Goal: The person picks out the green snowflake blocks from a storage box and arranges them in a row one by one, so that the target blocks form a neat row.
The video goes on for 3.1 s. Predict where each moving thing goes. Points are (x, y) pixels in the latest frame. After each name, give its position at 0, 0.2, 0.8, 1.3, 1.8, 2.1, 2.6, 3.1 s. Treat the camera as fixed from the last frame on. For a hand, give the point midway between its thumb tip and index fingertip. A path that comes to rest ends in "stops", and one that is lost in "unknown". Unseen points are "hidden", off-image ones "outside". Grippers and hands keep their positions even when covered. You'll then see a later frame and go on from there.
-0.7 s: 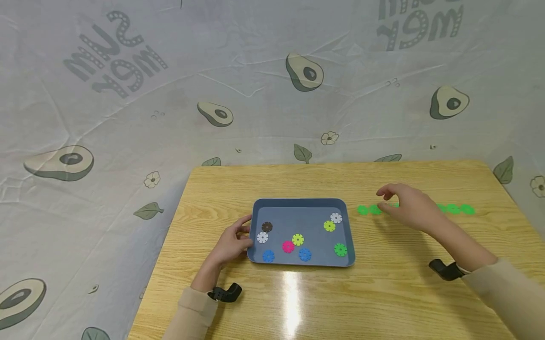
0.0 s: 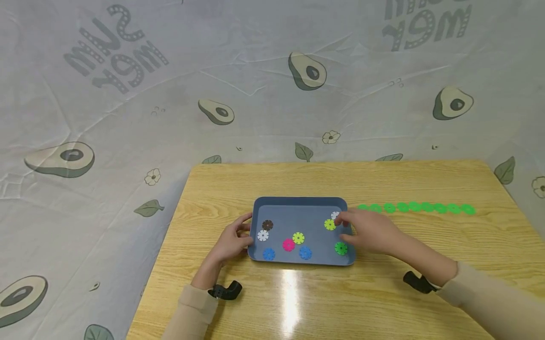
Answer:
green snowflake block: (341, 248) (341, 248) (340, 248) (340, 247) (341, 251) (342, 242) (365, 214) (404, 195)
right hand: (344, 234) (341, 242) (343, 252) (344, 251) (346, 249) (348, 241) (372, 212) (412, 192)

